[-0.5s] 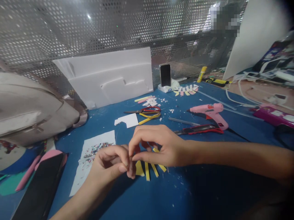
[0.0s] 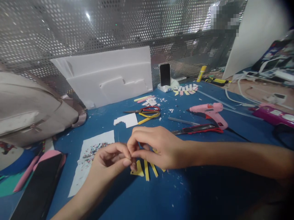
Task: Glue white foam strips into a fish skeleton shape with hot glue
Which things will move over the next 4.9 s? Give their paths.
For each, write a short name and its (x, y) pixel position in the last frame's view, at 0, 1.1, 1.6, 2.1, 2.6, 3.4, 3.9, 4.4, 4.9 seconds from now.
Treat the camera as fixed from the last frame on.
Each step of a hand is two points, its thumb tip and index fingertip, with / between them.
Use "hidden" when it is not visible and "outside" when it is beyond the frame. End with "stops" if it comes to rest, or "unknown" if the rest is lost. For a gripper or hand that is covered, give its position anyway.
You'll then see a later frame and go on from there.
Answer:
left hand: (137, 159)/(130, 162) (133, 148)/(123, 146) (130, 145)/(119, 138) (131, 146)/(120, 141) (129, 142)/(122, 138) (130, 146)/(128, 142) (128, 144)/(126, 145) (127, 146)/(123, 149) (126, 143)/(122, 146)
right hand: (133, 155)/(134, 155) (134, 146)/(134, 146) (132, 150)/(134, 151) (133, 150)/(134, 146) (133, 142)/(136, 142) (131, 147)/(135, 149) (131, 148)/(135, 149) (131, 149)/(134, 150) (131, 151)/(133, 151)

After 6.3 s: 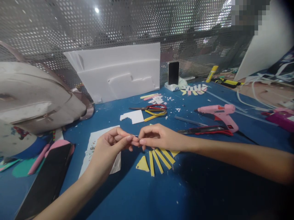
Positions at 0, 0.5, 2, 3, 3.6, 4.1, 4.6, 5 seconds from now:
left hand: (134, 136)/(129, 140) (135, 137)/(131, 140) (130, 133)/(126, 137) (140, 144)/(140, 155) (139, 141)/(136, 154) (138, 142)/(135, 154) (138, 144)/(139, 153) (135, 140)/(133, 148)
right hand: (140, 144)/(140, 146) (143, 144)/(139, 136) (143, 133)/(145, 135) (141, 141)/(141, 141) (144, 137)/(142, 137) (144, 138)/(144, 139) (143, 141)/(143, 140) (143, 142)/(143, 142)

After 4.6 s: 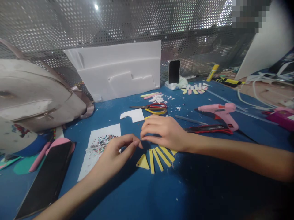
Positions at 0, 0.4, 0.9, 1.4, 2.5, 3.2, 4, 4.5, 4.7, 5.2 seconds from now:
left hand: (138, 142)/(139, 151) (135, 137)/(134, 146) (135, 138)/(132, 143) (135, 137)/(130, 142) (139, 139)/(135, 145) (138, 138)/(134, 143) (136, 135)/(132, 145) (134, 135)/(130, 144) (136, 139)/(133, 145) (136, 141)/(137, 146)
right hand: (143, 139)/(144, 138) (143, 140)/(143, 140) (141, 143)/(142, 143) (140, 145)/(141, 144) (140, 142)/(139, 143) (140, 147)/(140, 144) (141, 147)/(142, 146) (144, 147)/(144, 148) (144, 146)/(144, 146) (144, 139)/(145, 140)

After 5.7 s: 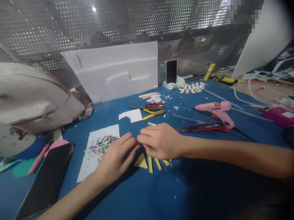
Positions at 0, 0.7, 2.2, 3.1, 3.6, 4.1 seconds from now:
left hand: (136, 147)/(137, 152) (137, 146)/(135, 154) (122, 129)/(121, 134) (138, 148)/(134, 154) (130, 158)/(135, 161) (134, 177)/(142, 175)
right hand: (145, 144)/(145, 144) (146, 147)/(148, 147) (156, 133)/(166, 135) (145, 155)/(145, 152) (127, 145)/(131, 144) (125, 139)/(130, 139)

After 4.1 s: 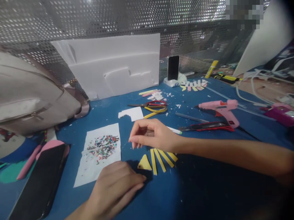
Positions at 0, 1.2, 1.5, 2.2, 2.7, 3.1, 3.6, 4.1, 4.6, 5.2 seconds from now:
yellow foam fish skeleton: (158, 159) (158, 159) (158, 159) (158, 159) (158, 159) (157, 158) (137, 138) (132, 133) (136, 132) (136, 132)
left hand: (138, 182)/(147, 180) (127, 165)/(130, 153) (125, 161)/(130, 152) (132, 162)/(126, 168) (129, 172)/(138, 173) (119, 202)/(126, 205) (120, 199)/(130, 205) (122, 196)/(131, 202) (127, 166)/(132, 170) (129, 163)/(132, 168)
right hand: (130, 141)/(134, 141) (131, 147)/(131, 149) (134, 151)/(134, 152) (136, 165)/(138, 163) (144, 157)/(137, 153) (176, 187)/(173, 193) (149, 146)/(141, 144) (143, 147)/(135, 148) (135, 174)/(137, 166) (136, 168)/(145, 167)

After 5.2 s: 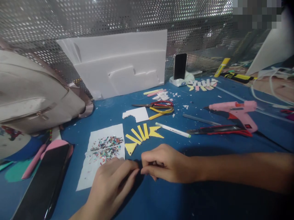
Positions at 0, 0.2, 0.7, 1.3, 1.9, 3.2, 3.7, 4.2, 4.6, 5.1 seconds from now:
left hand: (134, 169)/(138, 175) (132, 166)/(134, 171) (135, 172)/(138, 175) (117, 146)/(120, 143) (119, 143)/(117, 144) (136, 166)/(137, 165) (136, 167)/(137, 167) (136, 168)/(137, 167) (138, 170)/(141, 172) (136, 182)/(141, 181)
right hand: (142, 176)/(152, 175) (144, 170)/(153, 171) (143, 173)/(146, 171) (142, 168)/(143, 170) (142, 169)/(143, 171) (146, 168)/(152, 168) (146, 167)/(152, 167) (146, 168)/(151, 168) (144, 169)/(146, 170) (145, 184)/(144, 182)

